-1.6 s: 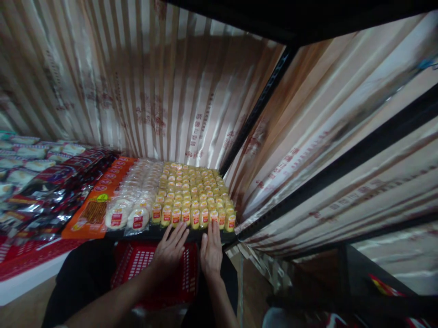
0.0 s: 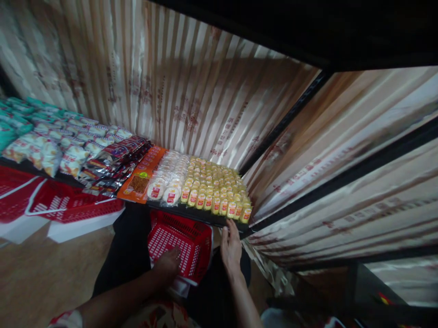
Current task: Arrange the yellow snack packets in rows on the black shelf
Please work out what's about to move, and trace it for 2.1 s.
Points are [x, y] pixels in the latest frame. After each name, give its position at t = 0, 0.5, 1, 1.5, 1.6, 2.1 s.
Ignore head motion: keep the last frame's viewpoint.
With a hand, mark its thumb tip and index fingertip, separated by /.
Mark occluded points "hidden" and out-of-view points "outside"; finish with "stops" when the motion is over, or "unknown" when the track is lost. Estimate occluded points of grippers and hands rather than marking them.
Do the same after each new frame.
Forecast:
left hand: [177, 267]/[180, 261] [170, 219]/[176, 208] [166, 214]/[174, 203] [167, 213]/[174, 201] [168, 213]/[174, 199] [161, 217]/[168, 200]
right hand: [226, 228]/[226, 220] [199, 218]/[200, 211] [191, 225]/[194, 218] [168, 205]/[175, 198] [166, 201]/[173, 194] [159, 199]/[168, 196]

